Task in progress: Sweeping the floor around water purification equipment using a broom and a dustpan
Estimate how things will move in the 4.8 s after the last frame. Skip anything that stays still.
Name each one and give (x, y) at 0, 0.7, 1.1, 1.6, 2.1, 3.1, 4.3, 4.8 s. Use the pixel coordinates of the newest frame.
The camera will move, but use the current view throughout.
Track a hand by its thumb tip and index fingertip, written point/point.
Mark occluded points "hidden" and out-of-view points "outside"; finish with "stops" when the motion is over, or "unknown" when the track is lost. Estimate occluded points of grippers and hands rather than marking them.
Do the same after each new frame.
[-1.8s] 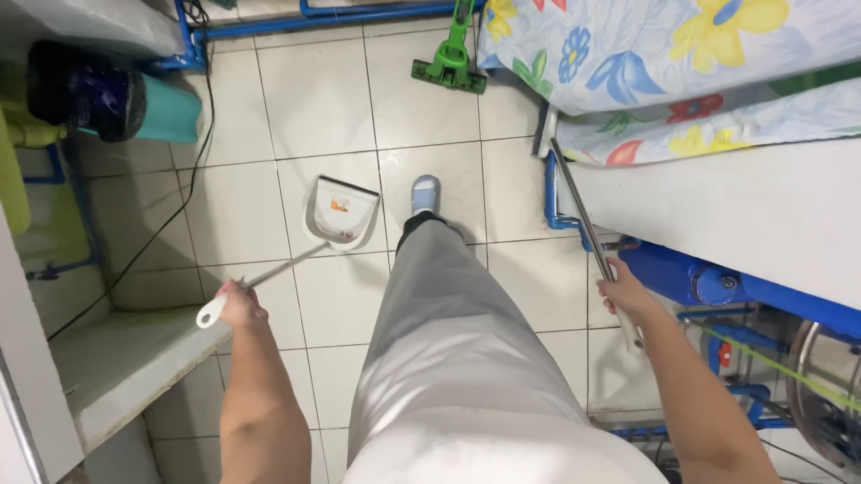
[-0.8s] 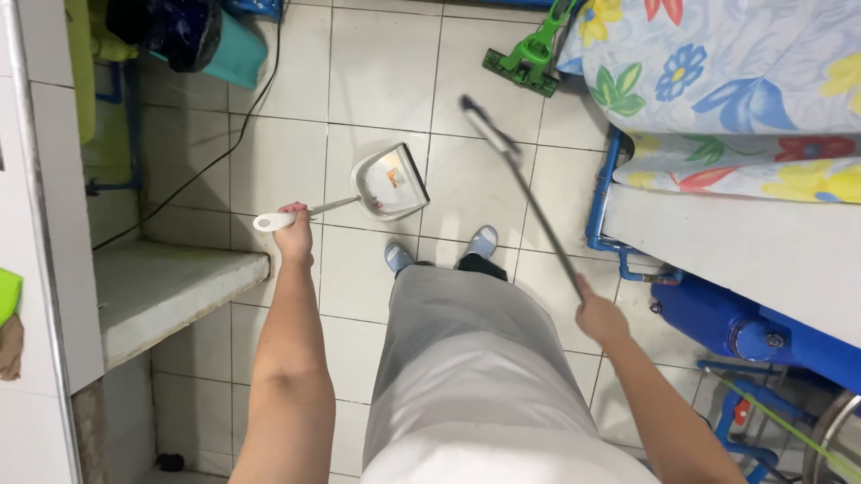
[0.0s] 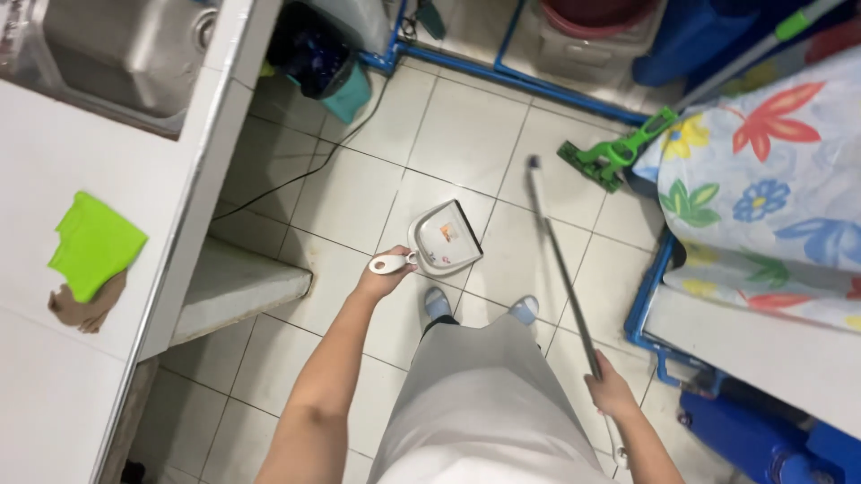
broom with purple bristles and metal pole: (560, 262) (561, 267) (574, 241) (598, 242) (572, 259) (556, 261) (384, 110) (370, 119)
white long-handled dustpan: (443, 241) (339, 46) (337, 41) (325, 41) (333, 42) (327, 48) (331, 37) (334, 32)
left hand: (416, 266)/(410, 259) (169, 228)/(174, 225) (235, 235)/(255, 232) (260, 215)/(278, 201) (269, 189)/(277, 189) (233, 204)/(257, 191) (246, 168)/(269, 170) (248, 168)/(269, 170)
right hand: (589, 377)/(596, 349) (581, 350)/(596, 331) (617, 322)/(625, 300) (646, 321)/(652, 301) (606, 332)/(611, 311) (589, 333)/(600, 310) (465, 170)/(439, 144) (436, 173)/(415, 151)

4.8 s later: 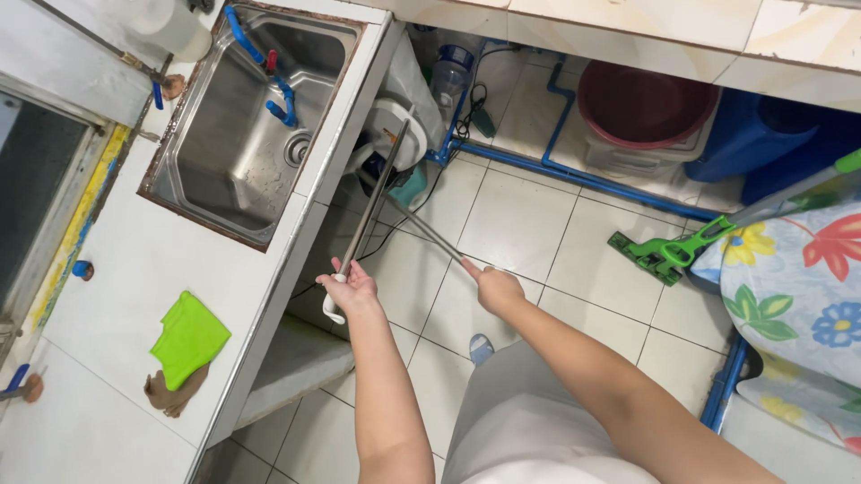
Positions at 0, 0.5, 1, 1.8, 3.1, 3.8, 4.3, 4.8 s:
broom with purple bristles and metal pole: (424, 227) (431, 226) (512, 315) (541, 276) (634, 295) (610, 300) (607, 303) (638, 299)
white long-handled dustpan: (396, 137) (395, 138) (423, 139) (408, 323) (414, 318) stops
white broom handle grip: hidden hidden hidden (662, 425) (682, 431) (668, 382) (677, 384) (693, 447)
left hand: (315, 279)/(332, 276) (310, 280)/(327, 278) (304, 306)/(312, 309) (375, 359)/(370, 364) (489, 368)/(479, 363) (617, 336)/(624, 330) (618, 340)/(629, 331) (631, 332)/(627, 336)
right hand: (484, 290)/(464, 266) (491, 302)/(474, 275) (608, 399)/(587, 366) (611, 377)/(602, 374) (684, 412)/(688, 407) (667, 373)/(667, 368) (669, 382)/(668, 374) (691, 447)/(683, 443)

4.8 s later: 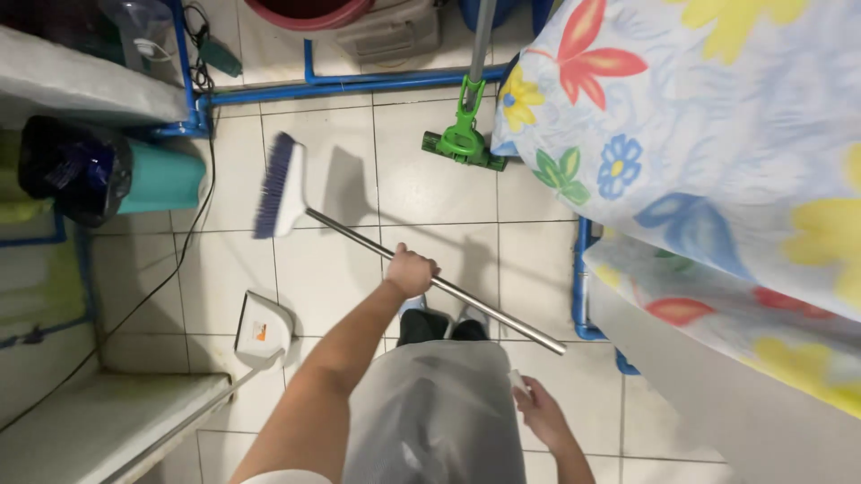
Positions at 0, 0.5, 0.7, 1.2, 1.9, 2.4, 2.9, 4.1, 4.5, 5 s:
broom with purple bristles and metal pole: (381, 251) (232, 285) (159, 338) (127, 349) (9, 454) (74, 468) (89, 417) (235, 311) (200, 197) (120, 159)
white long-handled dustpan: (262, 333) (262, 333) (262, 333) (262, 333) (262, 333) (262, 333) (262, 333) (233, 324) (213, 325) (274, 396)
white broom handle grip: (519, 384) (576, 458) outside outside outside outside outside (367, 432) (287, 287) (218, 246)
left hand: (427, 276)/(430, 279) (338, 295)/(338, 292) (328, 293)/(329, 290) (320, 304)/(329, 302) (308, 357)/(309, 348) (415, 461)/(411, 447) (406, 453)/(404, 459) (29, 463)/(45, 462) outside outside
right hand: (514, 388)/(512, 380) (558, 476)/(556, 428) outside/(558, 445) outside/(559, 480) outside outside outside (341, 359)/(338, 373) (271, 247)/(268, 245) (192, 217)/(206, 196)

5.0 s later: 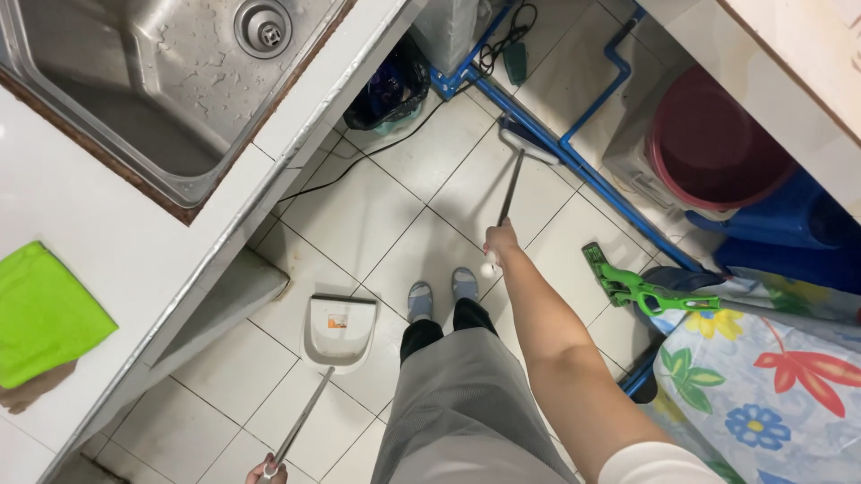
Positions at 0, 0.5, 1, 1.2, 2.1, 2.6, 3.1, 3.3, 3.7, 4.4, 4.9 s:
broom with purple bristles and metal pole: (514, 181) (491, 187) (418, 294) (433, 258) (374, 316) (358, 371) (352, 421) (366, 383) (350, 432) (570, 329) (616, 271)
white long-handled dustpan: (338, 332) (344, 305) (341, 321) (332, 336) (277, 424) (265, 449) (262, 465) (259, 473) (261, 477) (306, 444) (325, 379)
white broom handle grip: (490, 265) (537, 305) (537, 361) (542, 371) (453, 386) (488, 462) outside (464, 470) outside (621, 438) (676, 355)
left hand: (282, 451)/(272, 448) (298, 436)/(296, 436) (294, 412)/(294, 413) (285, 437)/(284, 436) (267, 482)/(266, 480) outside outside outside outside outside (272, 477)/(272, 475)
right hand: (497, 237)/(501, 218) (515, 270)/(515, 240) (484, 337)/(478, 318) (489, 327)/(486, 301) (416, 371)/(413, 341) (435, 433)/(428, 398) (420, 470)/(415, 437) (420, 443)/(418, 410) (421, 479)/(415, 447) (588, 392)/(603, 364) (641, 324)/(645, 304)

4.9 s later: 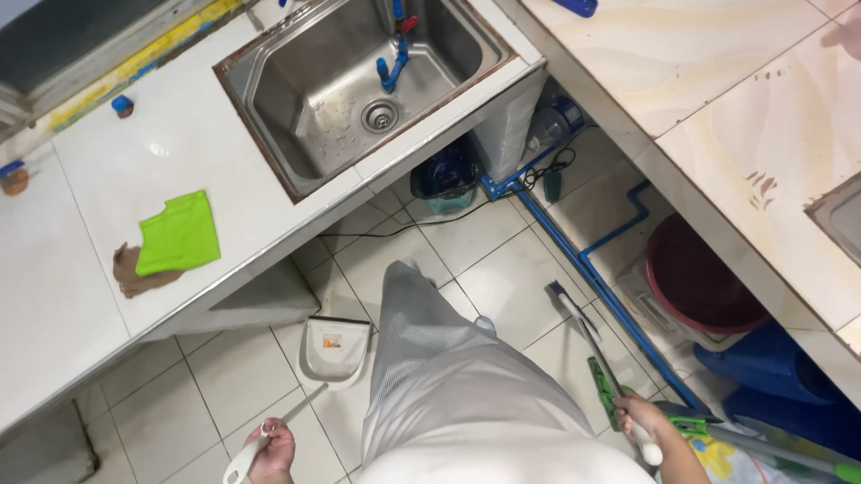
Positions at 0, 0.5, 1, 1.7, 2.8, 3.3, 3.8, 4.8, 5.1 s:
broom with purple bristles and metal pole: (597, 351) (584, 333) (594, 336) (594, 308) (425, 195) (431, 219) (428, 212) (410, 208) (405, 217)
white long-handled dustpan: (334, 351) (346, 348) (354, 343) (360, 310) hidden hidden (338, 320) (330, 328) (327, 328)
white broom handle grip: (643, 442) (624, 417) (632, 422) (645, 405) hidden (450, 263) (446, 243) (405, 237) (432, 270)
left hand: (260, 425)/(260, 426) (263, 399)/(261, 398) (281, 377)/(280, 377) (288, 376)/(284, 380) unknown
right hand: (612, 402)/(621, 390) (597, 375)/(605, 364) (605, 375)/(615, 367) (615, 366)/(622, 369) (429, 208)/(428, 200) (431, 230)/(432, 227) (432, 222)/(428, 221) (402, 214)/(404, 215) (409, 236)/(421, 228)

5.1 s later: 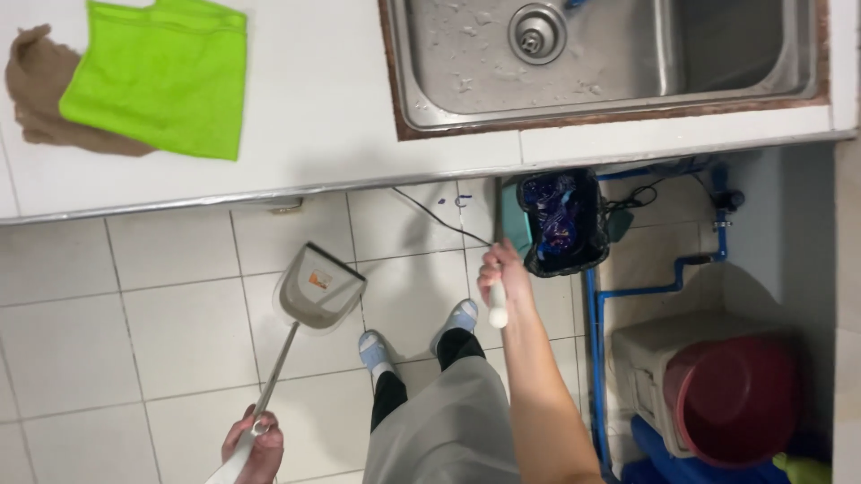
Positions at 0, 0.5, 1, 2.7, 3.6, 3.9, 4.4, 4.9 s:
broom with purple bristles and metal pole: (498, 215) (497, 223) (491, 221) (401, 396) (400, 340) (432, 277) (411, 437) (475, 472)
white long-handled dustpan: (319, 288) (316, 286) (316, 288) (275, 324) (317, 316) (329, 329) (300, 341) (315, 400)
white broom handle grip: (498, 304) (520, 310) (495, 315) hidden outside (414, 362) outside outside
left hand: (254, 418)/(249, 421) (258, 409)/(253, 406) (260, 411)/(254, 412) (194, 418)/(191, 425) (214, 410)/(229, 410) (197, 414)/(203, 412) (177, 424)/(190, 421) (221, 427)/(219, 429)
right hand: (495, 249)/(505, 235) (507, 255)/(515, 270) (488, 261)/(491, 275) outside (396, 423)/(411, 396) (418, 329)/(428, 309) outside outside

